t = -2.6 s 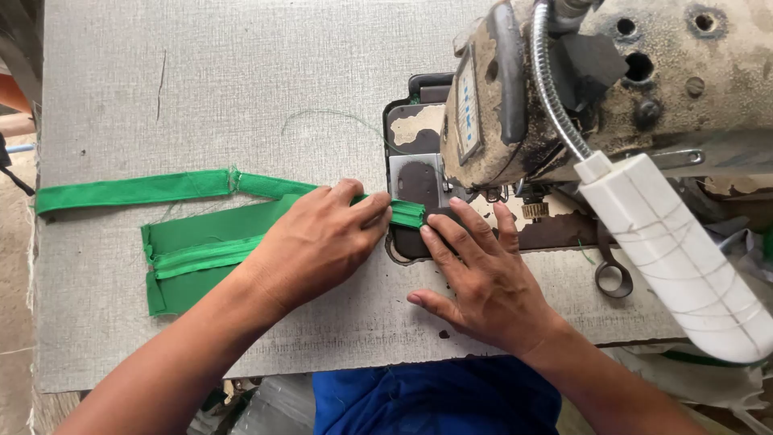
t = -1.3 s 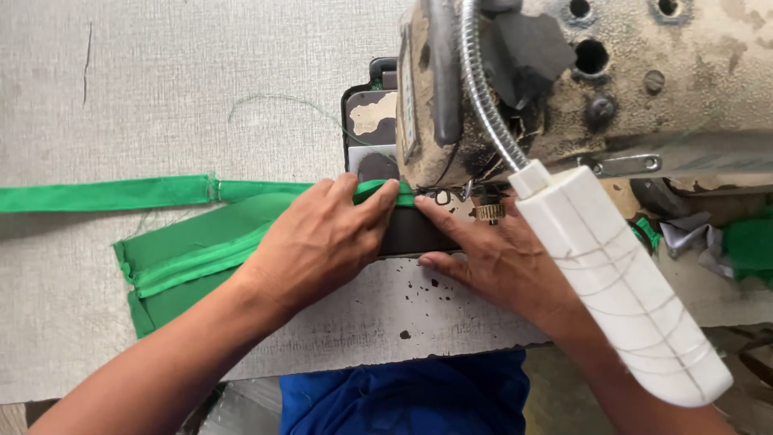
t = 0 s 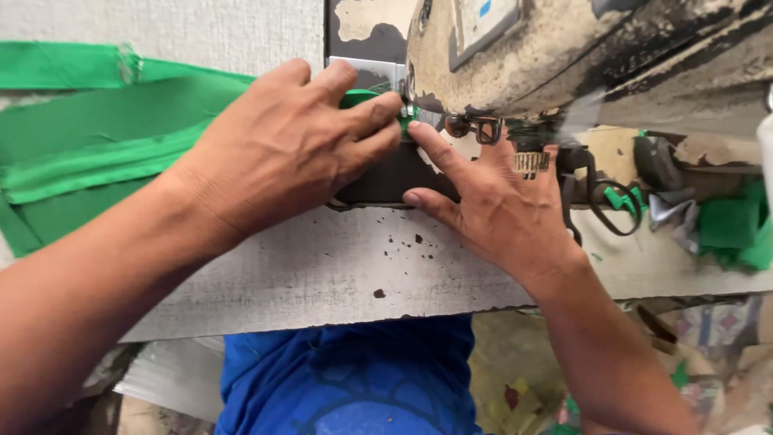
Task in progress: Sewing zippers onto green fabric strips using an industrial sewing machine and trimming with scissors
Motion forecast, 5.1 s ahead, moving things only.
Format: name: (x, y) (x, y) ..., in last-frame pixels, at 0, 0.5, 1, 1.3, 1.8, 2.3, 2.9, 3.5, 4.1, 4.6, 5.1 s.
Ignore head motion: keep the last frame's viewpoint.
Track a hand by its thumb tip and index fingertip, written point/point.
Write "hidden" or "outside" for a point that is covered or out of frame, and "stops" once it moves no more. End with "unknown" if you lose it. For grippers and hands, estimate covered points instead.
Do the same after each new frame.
green fabric panel with zipper: (139, 155) (116, 148) (109, 145) (51, 136) outside outside outside outside (87, 140) (174, 160) (173, 174)
long green fabric strip: (66, 65) (65, 64) outside outside outside outside outside outside outside outside outside
large black scissors: (577, 163) (577, 163) (577, 163) (577, 163) (556, 145) (302, 340) (332, 333) (534, 236) (588, 228) (364, 303) (317, 268)
left hand: (367, 145)/(392, 129) (373, 120)/(365, 120) (352, 80)/(352, 77) (269, 14)/(261, 20) (80, 174)/(92, 124) (99, 209)/(88, 182) (127, 269)/(110, 270) (149, 246)/(162, 238) (359, 128)/(346, 124) (327, 92)/(350, 75) (345, 83)/(344, 44)
right hand: (408, 202)/(415, 127) (461, 223)/(484, 148) (570, 228)/(577, 183) (616, 230)/(622, 189) (629, 201)/(617, 145) (384, 376)/(384, 365) (447, 368)/(445, 329) (563, 294)/(575, 280) (580, 279)/(595, 273) (380, 366)/(387, 350) (331, 323)/(346, 321)

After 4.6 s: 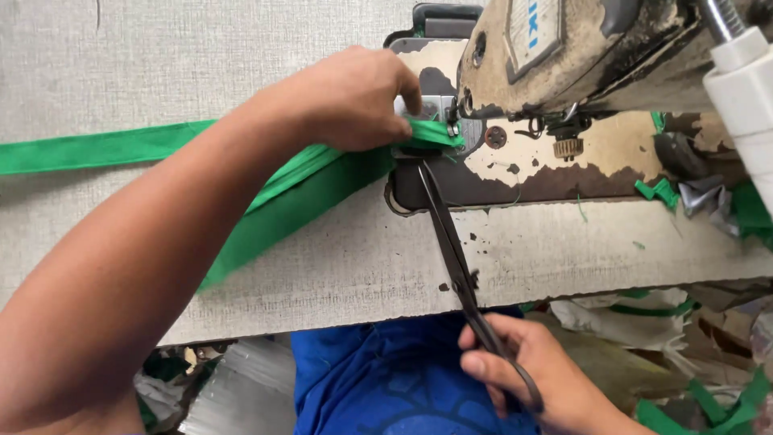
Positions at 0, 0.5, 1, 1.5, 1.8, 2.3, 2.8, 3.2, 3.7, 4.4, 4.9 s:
green fabric panel with zipper: (304, 187) (309, 196) (309, 194) (313, 194) (313, 214) (313, 214) (313, 214) (274, 203) (222, 185) (221, 236) (240, 160)
long green fabric strip: (109, 147) (120, 137) (91, 151) (87, 158) (80, 121) (298, 354) (524, 341) (512, 339) (497, 336) stops
large black scissors: (464, 284) (438, 254) (437, 245) (435, 238) (566, 271) (649, 191) (646, 185) stops
left hand: (404, 129)/(417, 114) (419, 120)/(417, 91) (420, 114)/(431, 81) (410, 110)/(421, 89) (360, 171)/(318, 85) (343, 402)/(349, 389) (487, 282)/(503, 270) (405, 216)/(408, 198) (364, 245)/(380, 238) (395, 260)/(405, 253) (380, 278)/(387, 277)
right hand: (463, 361)/(464, 351) (418, 321)/(428, 321) (412, 315)/(424, 315) (402, 307)/(424, 312) (547, 341)/(557, 335) (621, 233)/(658, 210) (633, 256)/(652, 237) (444, 296)/(461, 219) (523, 217)/(580, 188) (411, 288)/(414, 275) (421, 295)/(413, 290)

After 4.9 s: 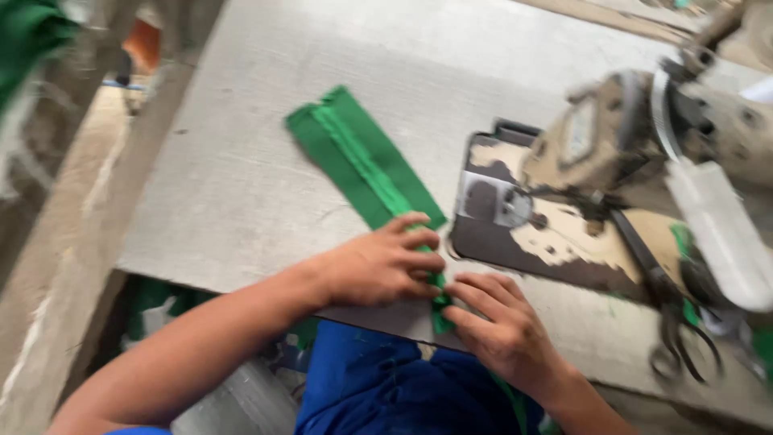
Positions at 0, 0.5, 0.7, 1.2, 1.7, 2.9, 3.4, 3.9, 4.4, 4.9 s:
green fabric panel with zipper: (368, 172) (363, 183) (366, 179) (393, 165) (392, 172) (398, 166) (402, 170) (401, 171) (399, 167) (406, 164)
left hand: (425, 292)/(429, 295) (421, 325)/(438, 303) (418, 330)/(423, 314) (432, 310)/(431, 309) (434, 306)/(437, 294) (434, 314)/(425, 308) (431, 301)/(417, 313) (430, 298)/(413, 314) (429, 297)/(423, 303) (421, 318)/(426, 317)

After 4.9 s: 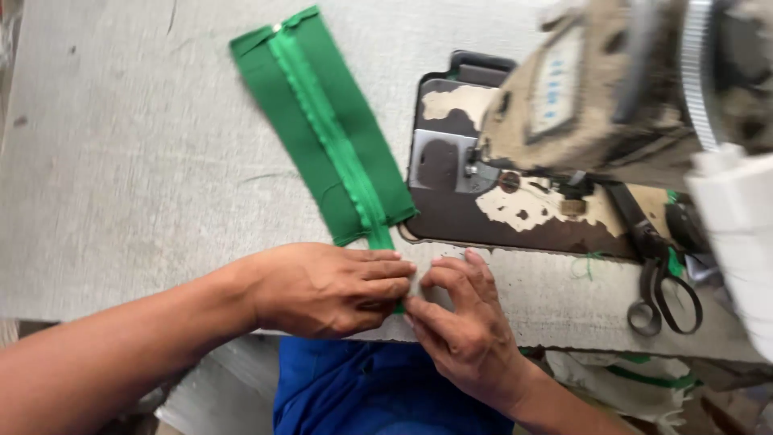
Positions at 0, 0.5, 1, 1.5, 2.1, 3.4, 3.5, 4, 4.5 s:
green fabric panel with zipper: (329, 135) (278, 188) (268, 207) (276, 220) (272, 180) (286, 177) (285, 177) (287, 178) (291, 164)
left hand: (376, 319)/(383, 313) (358, 348)/(387, 312) (460, 259)/(452, 215) (469, 262)/(466, 211) (438, 251)/(448, 222) (435, 258)/(448, 231) (435, 259)/(449, 231) (435, 263)/(450, 229) (448, 259)/(459, 201)
right hand: (412, 312)/(408, 303) (436, 323)/(425, 274) (522, 261)/(536, 218) (456, 292)/(470, 208) (454, 295)/(462, 217) (471, 284)/(466, 222) (473, 280)/(467, 224) (453, 285)/(463, 223) (463, 258)/(473, 193)

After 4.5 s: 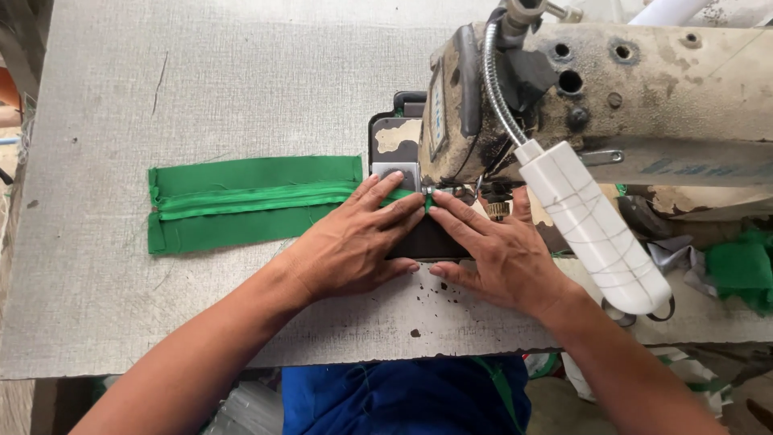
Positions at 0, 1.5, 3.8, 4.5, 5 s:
green fabric panel with zipper: (263, 202) (264, 187) (264, 180) (265, 182) (248, 209)
large black scissors: (630, 308) (630, 308) (630, 308) (630, 308) (620, 230)
left hand: (418, 271)/(421, 216) (419, 259)/(424, 204) (416, 254)/(422, 202) (426, 215)/(423, 211) (383, 306)/(393, 288)

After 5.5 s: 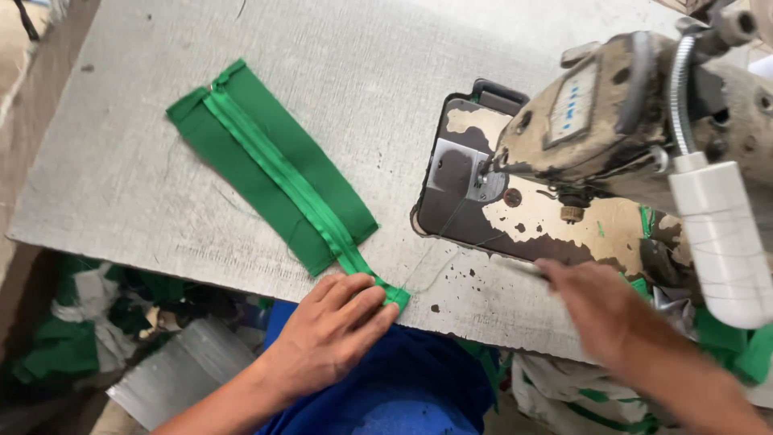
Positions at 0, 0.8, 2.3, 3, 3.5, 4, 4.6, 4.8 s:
green fabric panel with zipper: (280, 173) (255, 170) (325, 217) hidden hidden hidden hidden hidden
large black scissors: (550, 274) (446, 322) (588, 263) stops
left hand: (381, 316)/(392, 309) (367, 316)/(371, 310) (323, 224)/(294, 195) outside/(648, 427) (597, 375)/(624, 381) (614, 394)/(624, 387) (592, 398)/(624, 400) (578, 399)/(628, 405)
right hand: (557, 284)/(558, 303) (432, 327)/(463, 339) (505, 270)/(515, 257) unknown

